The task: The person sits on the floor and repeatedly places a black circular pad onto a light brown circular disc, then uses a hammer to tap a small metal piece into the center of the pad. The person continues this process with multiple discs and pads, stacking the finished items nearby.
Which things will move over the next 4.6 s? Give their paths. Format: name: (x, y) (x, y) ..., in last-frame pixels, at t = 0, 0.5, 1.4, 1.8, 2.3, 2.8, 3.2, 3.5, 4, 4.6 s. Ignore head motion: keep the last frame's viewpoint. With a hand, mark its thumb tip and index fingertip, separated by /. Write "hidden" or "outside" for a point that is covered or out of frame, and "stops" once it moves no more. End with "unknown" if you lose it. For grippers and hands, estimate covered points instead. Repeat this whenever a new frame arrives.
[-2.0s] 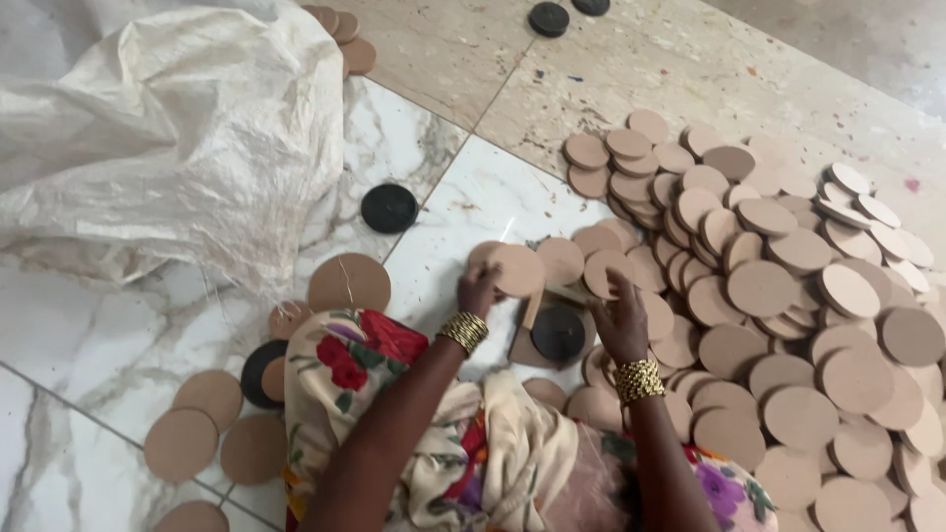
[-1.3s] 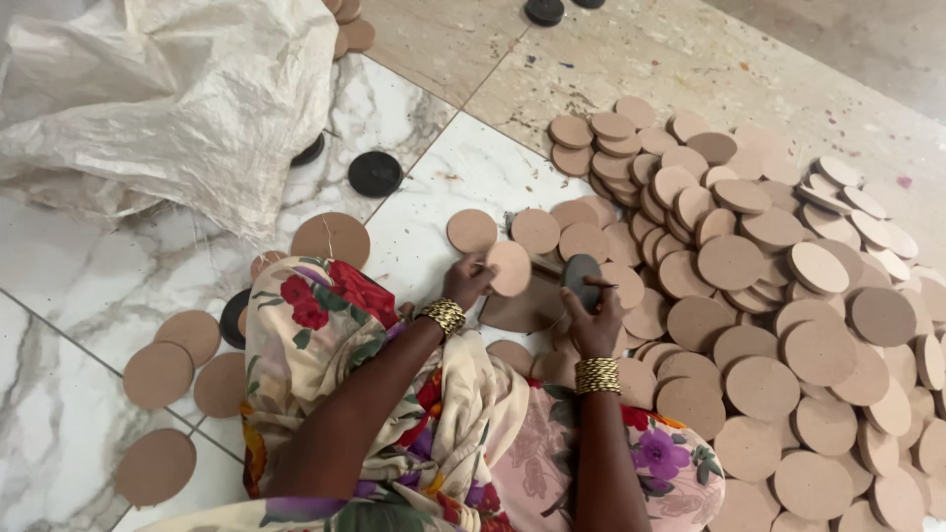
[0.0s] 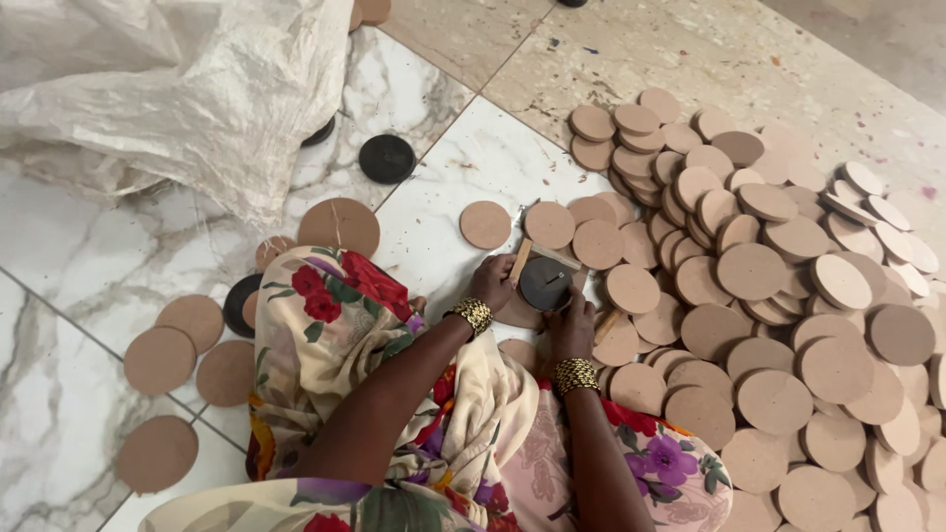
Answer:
wooden-handled hammer: (606, 327) (606, 327) (606, 327) (606, 327) (606, 327) (625, 304) (625, 300) (598, 302) (596, 291) (615, 287)
light brown disc: (633, 288) (629, 284) (656, 264) hidden hidden hidden hidden hidden hidden hidden
left hand: (516, 277)/(519, 254) (514, 277)/(515, 253) (506, 277)/(510, 257) (511, 275)/(513, 256) (515, 278)/(513, 261) (557, 279)/(562, 258) (560, 277)/(558, 271) stops
right hand: (549, 312)/(572, 285) (597, 303)/(635, 280) (653, 274)/(660, 284) (684, 307)/(672, 298) (557, 309)/(557, 294) (603, 312)/(616, 307) (620, 326)/(621, 318) (594, 328)/(604, 306) (592, 320)/(606, 296) (602, 322)/(617, 297)

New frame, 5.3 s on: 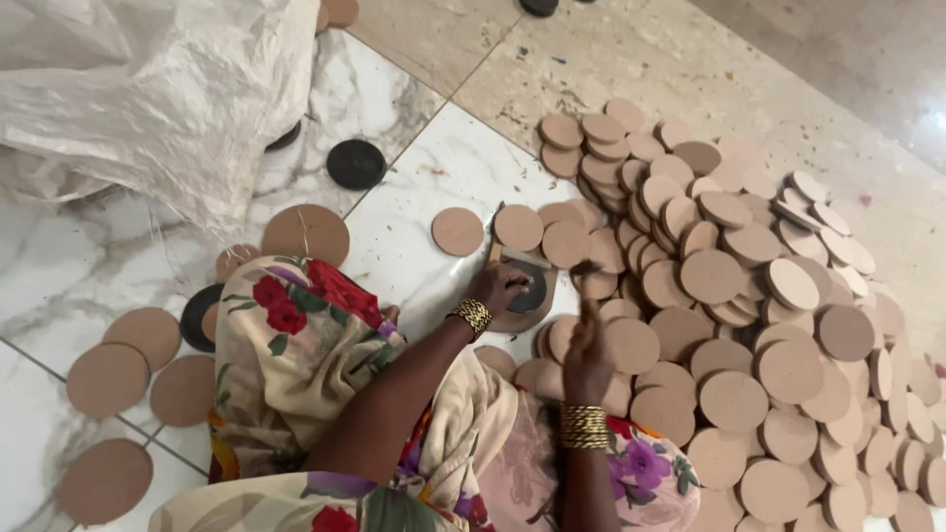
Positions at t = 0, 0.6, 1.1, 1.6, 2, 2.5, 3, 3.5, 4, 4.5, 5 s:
black round pad with metal pin: (528, 290) (528, 290) (529, 294) (520, 286) (547, 279) (578, 315) (554, 320) (530, 325) (552, 305) (553, 290) (511, 292)
wooden-handled hammer: (585, 303) (560, 299) (555, 304) (598, 297) stops
light brown disc: hidden hidden hidden hidden (516, 296) (522, 296) (541, 309) hidden hidden hidden hidden
light brown disc: (457, 231) (457, 231) (457, 231) (457, 231) (457, 231) (457, 231) (457, 231) (461, 230) (501, 252) (513, 294) hidden
left hand: (533, 288)/(532, 279) (533, 285)/(527, 279) (534, 284)/(530, 281) (495, 260)/(493, 255) (504, 263)/(501, 268) (524, 327)/(520, 263) (537, 320)/(528, 255) (478, 256)/(451, 199) (516, 280)/(490, 217) (492, 269)/(485, 244) (488, 276)/(484, 252)
right hand: (580, 328)/(589, 304) (560, 332)/(567, 304) (553, 330)/(560, 301) (514, 307)/(550, 273) (539, 298)/(554, 282) (564, 327)/(584, 316) (564, 314)/(558, 317) (565, 338)/(580, 306) (533, 319)/(561, 299) (531, 306)/(560, 288) (507, 310)/(538, 280)

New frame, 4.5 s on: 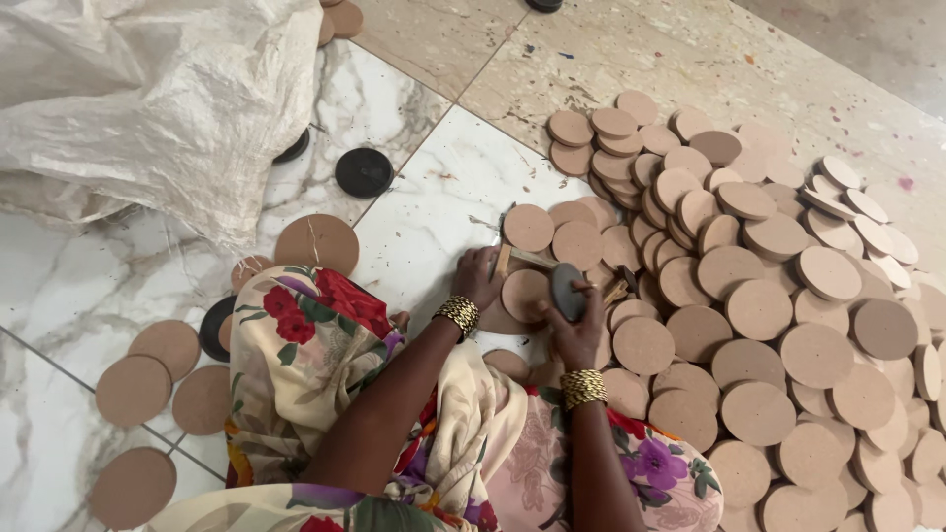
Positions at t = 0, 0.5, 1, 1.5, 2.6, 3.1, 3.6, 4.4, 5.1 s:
black round pad with metal pin: (568, 291) (525, 294) (524, 295) (528, 290) (534, 294) stops
wooden-handled hammer: (615, 293) (615, 293) (615, 293) (615, 293) (604, 294) (554, 311) (588, 311) (587, 299) (548, 308)
left hand: (505, 271)/(498, 247) (502, 278)/(497, 254) (503, 277)/(507, 250) (500, 280)/(510, 258) (537, 290)/(533, 286) stops
right hand: (545, 308)/(574, 289) (521, 312)/(552, 281) (515, 327)/(538, 287) (523, 323)/(543, 292) (600, 318)/(598, 315) (566, 342)/(576, 320) (582, 341)/(591, 321) (592, 337)/(611, 312) (564, 339)/(572, 310)

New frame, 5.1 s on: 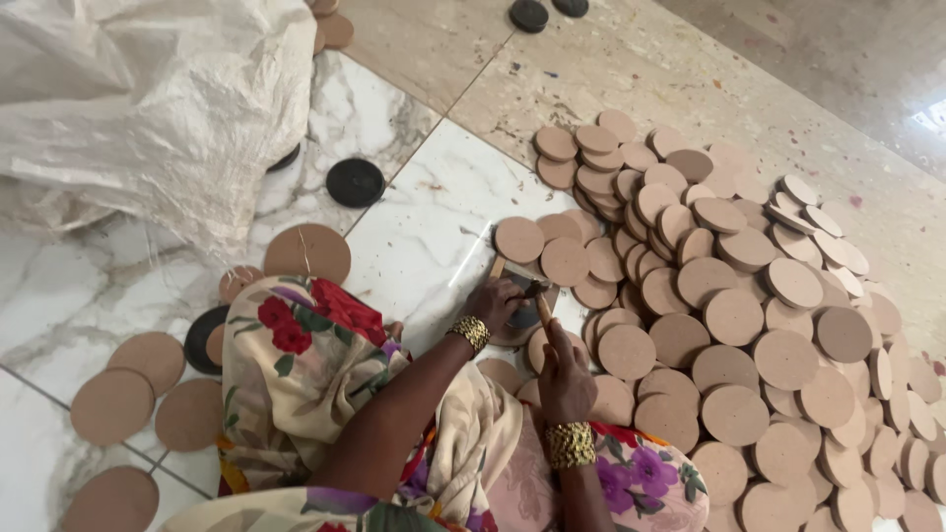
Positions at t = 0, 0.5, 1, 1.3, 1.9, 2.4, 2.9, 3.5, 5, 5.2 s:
black round pad with metal pin: (523, 310) (525, 306) (511, 301) (532, 285) (556, 302) (538, 313) (520, 324) stops
wooden-handled hammer: (545, 318) (571, 317) (590, 344) stops
light brown disc: hidden hidden hidden (515, 284) (500, 282) (511, 318) (683, 325) hidden hidden hidden
left hand: (526, 301)/(515, 299) (525, 301)/(521, 294) (492, 273)/(492, 269) (513, 275)/(520, 269) (474, 256)/(511, 265) (502, 280)/(522, 306) (502, 276)/(503, 285) (354, 154)/(347, 148) (364, 273)/(330, 223) (363, 270)/(340, 224)
right hand: (552, 349)/(559, 319) (565, 342)/(579, 319) (496, 328)/(527, 288) (530, 311)/(536, 290) (549, 319)/(560, 305) (534, 322)/(537, 315) (607, 325)/(605, 314) (545, 325)/(543, 318) (529, 327)/(523, 320) (529, 323)/(524, 316)

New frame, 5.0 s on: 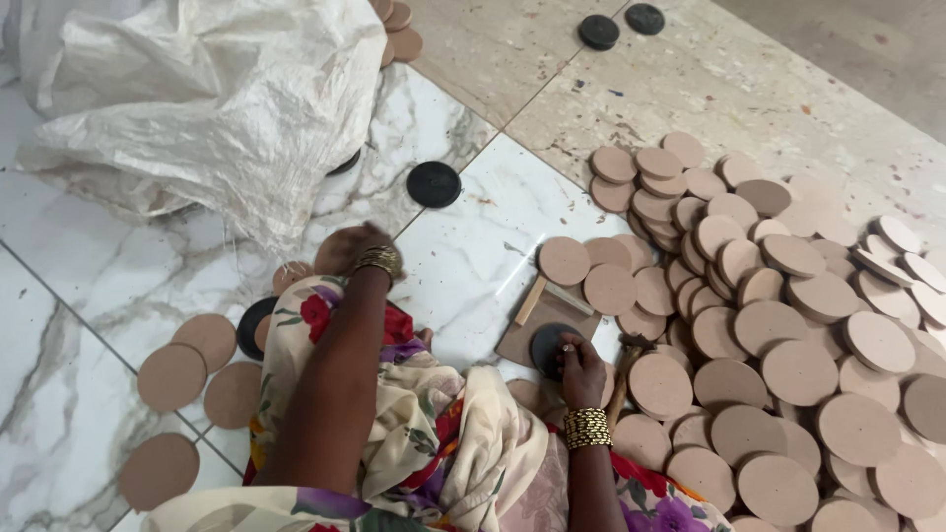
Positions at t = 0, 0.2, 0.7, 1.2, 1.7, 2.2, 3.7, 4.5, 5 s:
large brown disc: (346, 256) (362, 260) (430, 270) (475, 291) (412, 284) (388, 299) stops
light brown disc: (609, 288) (609, 288) (609, 288) (609, 288) (609, 288) (609, 288) (670, 338) hidden hidden
light brown disc: (563, 260) (563, 260) (563, 260) (563, 260) (563, 260) (563, 260) (563, 260) (617, 283) (653, 319)
left hand: (411, 275)/(385, 225) (411, 272)/(393, 226) (451, 287)/(424, 230) (481, 255)/(474, 256) (471, 300)/(476, 276) (511, 301)/(505, 275) (629, 290)/(617, 275) (626, 299)/(605, 259) (652, 340)/(650, 300)
right hand: (568, 347)/(563, 338) (568, 342)/(564, 334) (566, 342)/(563, 335) (567, 345)/(565, 337) (565, 345)/(563, 338) (561, 344)/(564, 332) (667, 343)/(676, 331) (660, 339)/(666, 331) (660, 343)/(665, 328)

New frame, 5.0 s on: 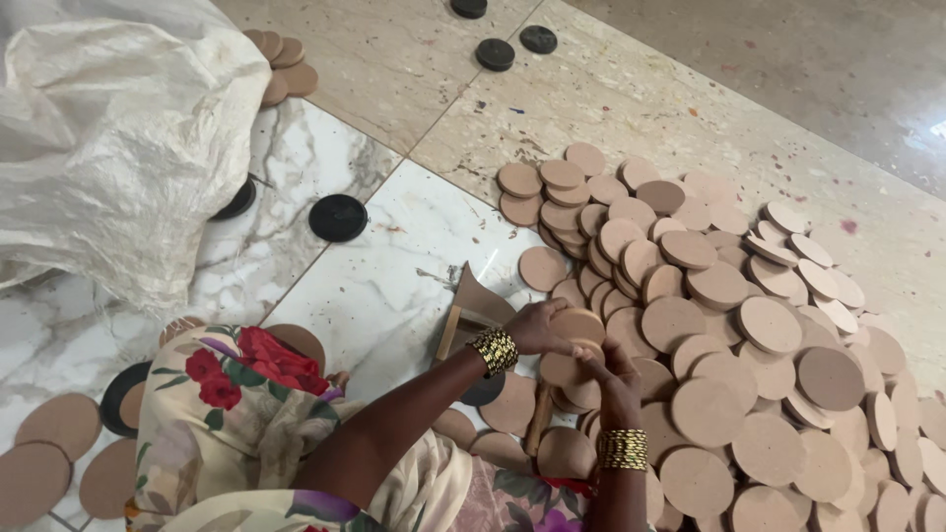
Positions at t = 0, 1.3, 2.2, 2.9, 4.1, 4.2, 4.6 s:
black round pad with metal pin: (482, 386) (482, 386) (473, 412) (443, 327) (456, 335) stops
left hand: (576, 351)/(572, 310) (457, 309)/(453, 291) (483, 395)/(478, 363) (437, 306)/(434, 303) (448, 315)/(446, 311) stops
right hand: (584, 353)/(590, 337) (677, 367)/(676, 369) (563, 374)/(574, 364) (623, 374)/(625, 369) (670, 374)/(669, 364) (610, 361)/(604, 353) (454, 406)/(458, 387)

